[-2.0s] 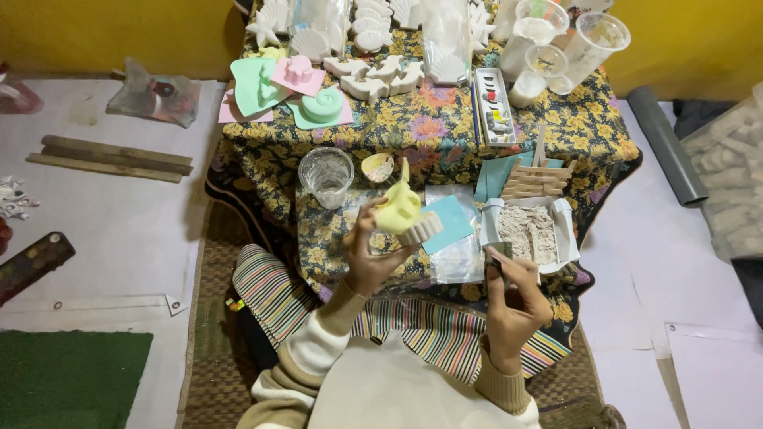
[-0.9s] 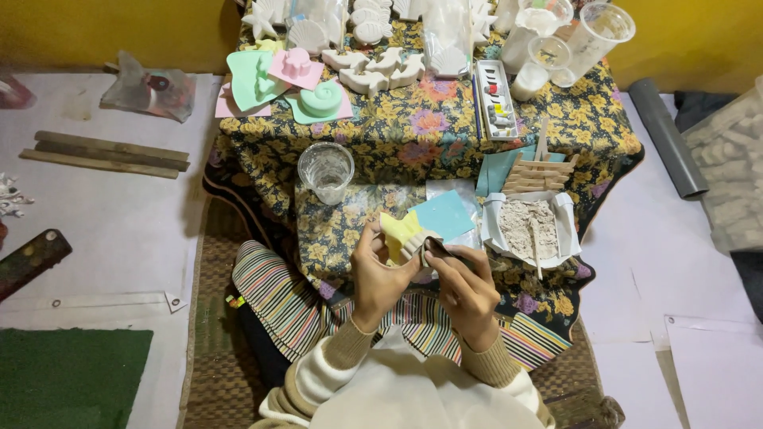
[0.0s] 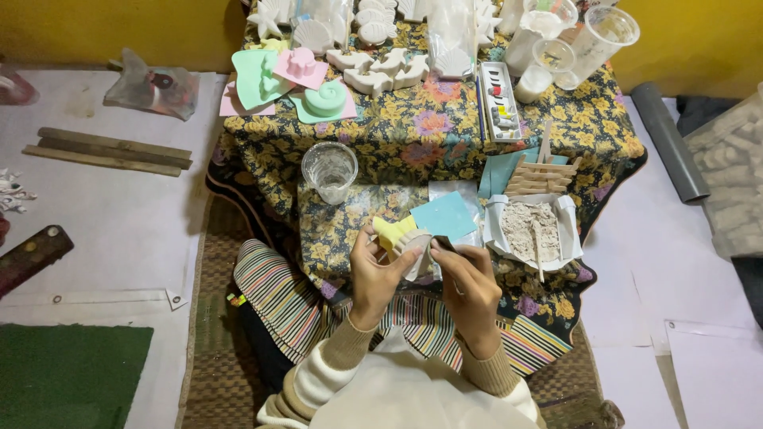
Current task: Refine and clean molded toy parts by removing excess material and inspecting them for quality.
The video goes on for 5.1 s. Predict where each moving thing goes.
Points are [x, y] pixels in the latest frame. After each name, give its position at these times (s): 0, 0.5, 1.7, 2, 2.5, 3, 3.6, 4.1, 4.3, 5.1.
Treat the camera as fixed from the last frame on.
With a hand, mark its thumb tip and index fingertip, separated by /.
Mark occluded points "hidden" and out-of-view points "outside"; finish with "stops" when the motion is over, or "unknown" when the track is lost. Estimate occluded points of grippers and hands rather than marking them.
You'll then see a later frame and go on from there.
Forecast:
white plaster shell on yellow silicone mold: [407, 243] [407, 242] [422, 255] [419, 253] [410, 246] [414, 246] [411, 242] stops
dark green sandpaper piece: [442, 244] [448, 249] [457, 258] [461, 257] [445, 251] [448, 257] [435, 263] [430, 269] [445, 261] [433, 263]
left hand: [423, 252]/[393, 231] [414, 244]/[385, 225] [424, 256]/[417, 238] [421, 257]/[412, 238] [421, 261]/[404, 239] [418, 256]/[402, 237] [414, 253]/[403, 242] [413, 251]/[402, 240] [414, 255]/[400, 241] [411, 254]/[399, 246]
right hand: [444, 257]/[431, 249] [450, 263]/[435, 256] [429, 268]/[467, 251] [434, 267]/[464, 249] [448, 262]/[437, 254] [449, 265]/[439, 259] [440, 278]/[431, 270] [433, 285]/[426, 274] [444, 276]/[441, 266] [434, 278]/[429, 270]

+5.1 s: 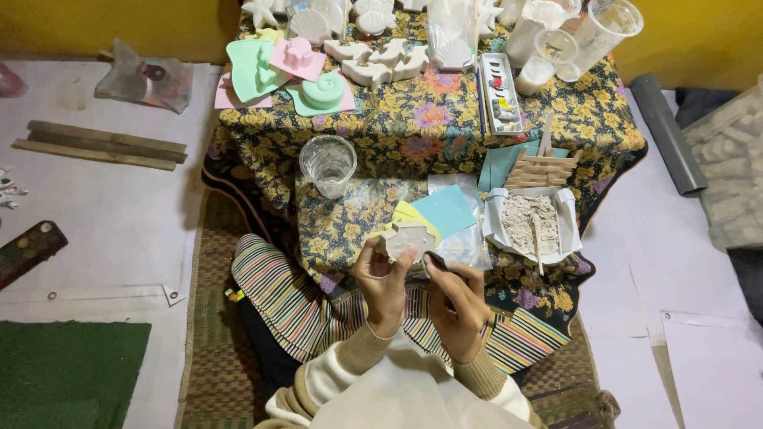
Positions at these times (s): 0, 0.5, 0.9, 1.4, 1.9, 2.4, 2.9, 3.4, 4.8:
white plaster shell on yellow silicone mold: [410, 237] [409, 239] [412, 240] [425, 249] [411, 242] [410, 238] [410, 241] [422, 247] [409, 239]
dark green sandpaper piece: [434, 260] [444, 256] [444, 263] [474, 249] [448, 244] [429, 267] [450, 251] [455, 247] [428, 270]
left hand: [411, 250]/[399, 242] [409, 252]/[395, 241] [407, 248]/[405, 235] [405, 242]/[422, 232] [412, 251]/[401, 236] [409, 249]/[395, 243] [410, 248]/[398, 234] [411, 242]/[405, 236] [412, 249]/[409, 243]
right hand: [435, 275]/[430, 266] [446, 270]/[439, 263] [443, 276]/[442, 267] [466, 261]/[473, 250] [448, 258]/[445, 247] [436, 283]/[429, 274] [446, 263]/[448, 249] [452, 256]/[454, 245] [437, 282]/[425, 275]

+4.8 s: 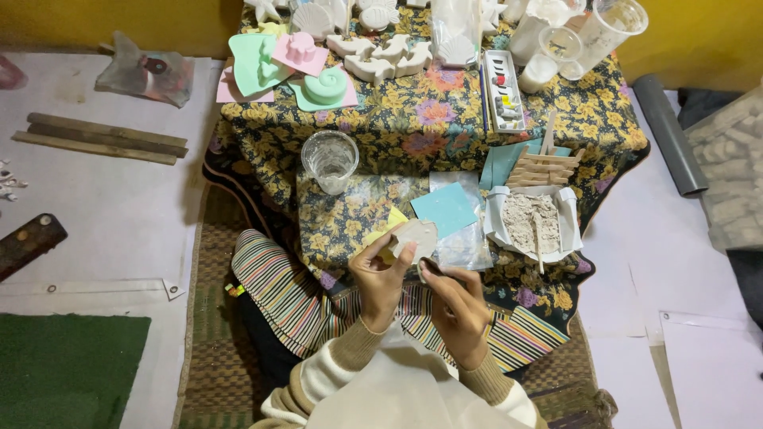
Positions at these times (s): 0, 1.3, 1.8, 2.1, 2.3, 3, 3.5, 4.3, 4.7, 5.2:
dark green sandpaper piece: [428, 267] [421, 270] [443, 251] [420, 268] [430, 263] [423, 261] [424, 260] [426, 264] [425, 268] [432, 261]
left hand: [412, 245]/[409, 240] [411, 247]/[398, 228] [410, 249]/[391, 228] [405, 245]/[392, 228] [405, 247]/[389, 228] [403, 245]/[385, 229] stops
right hand: [437, 279]/[426, 272] [428, 281]/[418, 273] [446, 257]/[432, 252] [426, 283]/[417, 275] [435, 277]/[429, 268] [426, 273]/[420, 265] [428, 275]/[421, 266] [427, 277]/[422, 269] [426, 282]/[420, 274] [435, 277]/[429, 268]

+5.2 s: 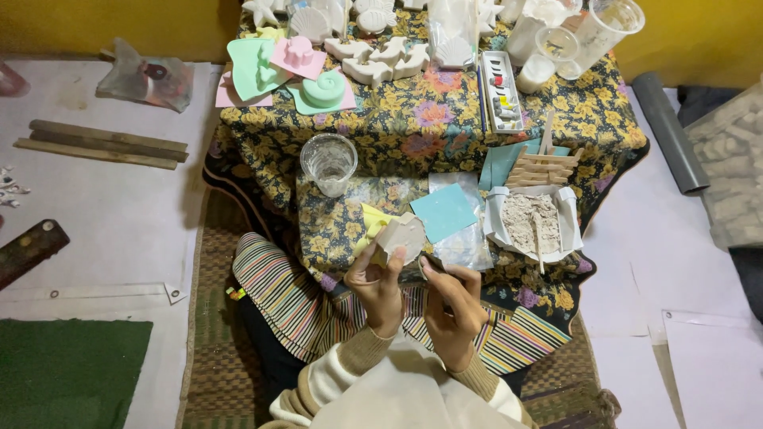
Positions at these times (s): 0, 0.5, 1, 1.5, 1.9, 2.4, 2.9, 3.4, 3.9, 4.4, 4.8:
white plaster shell on yellow silicone mold: [397, 237] [399, 236] [400, 237] [402, 237] [409, 239] [411, 247] [424, 243] [420, 248] [414, 253] stops
dark green sandpaper piece: [430, 262] [427, 263] [432, 261] [428, 262] [473, 242] [453, 236] [451, 221] stops
left hand: [400, 253]/[384, 234] [404, 252]/[386, 233] [403, 252]/[389, 232] [403, 251]/[393, 232] [396, 237]/[396, 231] [396, 236]/[402, 239] [417, 244]/[417, 229] [436, 262]/[421, 240] [434, 269]/[408, 243] [436, 270]/[410, 236] [435, 269]/[409, 235]
right hand: [434, 277]/[427, 269] [430, 278]/[422, 271] [437, 276]/[428, 266] [430, 276]/[425, 266] [469, 247]/[469, 236] [451, 220]/[457, 205] [425, 250]/[434, 218] [454, 235]/[440, 229] [453, 235]/[440, 220] [426, 254]/[437, 218] [431, 239]/[445, 211]

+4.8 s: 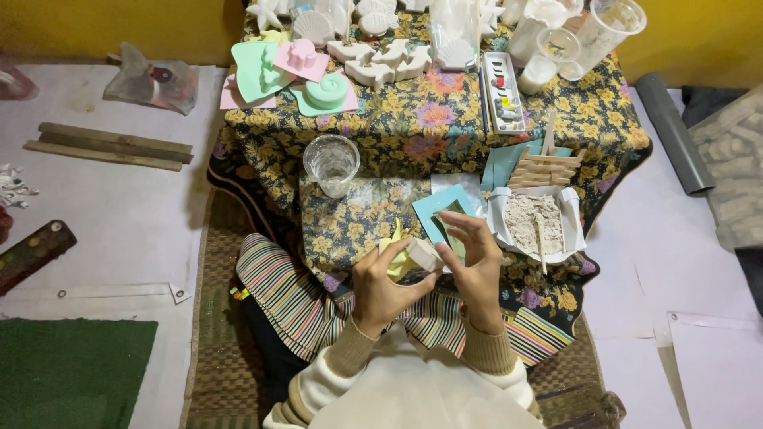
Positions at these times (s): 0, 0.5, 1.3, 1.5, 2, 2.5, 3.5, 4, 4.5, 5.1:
white plaster shell on yellow silicone mold: [415, 255] [416, 254] [415, 249] [416, 251] [420, 263] [421, 271] [425, 282] [422, 285] [414, 255] [418, 254]
left hand: [438, 272]/[411, 238] [439, 274]/[412, 243] [430, 268]/[422, 247] [433, 272]/[429, 253] [426, 283]/[424, 256] [427, 302]/[423, 255] [421, 312]/[427, 263] [419, 314]/[427, 268] [418, 286]/[409, 240] [412, 280]/[411, 235]
right hand: [433, 242]/[448, 214] [431, 245]/[451, 214] [434, 255]/[442, 221] [426, 261]/[434, 221] [459, 252]/[459, 212] [434, 265]/[429, 253] [430, 254]/[440, 235] [424, 258]/[430, 244] [425, 283]/[424, 264] [448, 269]/[449, 267]

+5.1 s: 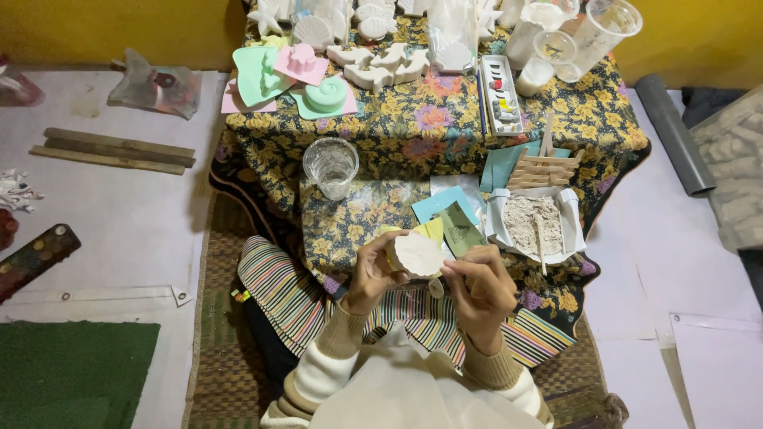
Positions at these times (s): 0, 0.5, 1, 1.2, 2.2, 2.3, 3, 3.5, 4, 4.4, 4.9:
white plaster shell on yellow silicone mold: [416, 253] [422, 254] [418, 256] [416, 256] [409, 249] [408, 248] [401, 244] [399, 243] [401, 245] [411, 246] [419, 257]
left hand: [409, 277]/[409, 234] [409, 276]/[416, 237] [394, 276]/[410, 237] [392, 278]/[409, 236] [410, 283]/[401, 236] [408, 283]/[400, 236] [411, 279]/[392, 231] [406, 277]/[387, 231] [418, 277]/[396, 238] [395, 246]/[400, 232] [405, 242]/[415, 244]
right hand: [445, 266]/[446, 264] [478, 280]/[453, 288] [470, 265]/[462, 275] [458, 254]/[464, 257] [457, 265]/[441, 227] [472, 267]/[458, 225] [446, 292]/[435, 257] [460, 267]/[447, 236] [436, 274]/[423, 248] [474, 235]/[460, 257] [422, 255]/[431, 225]

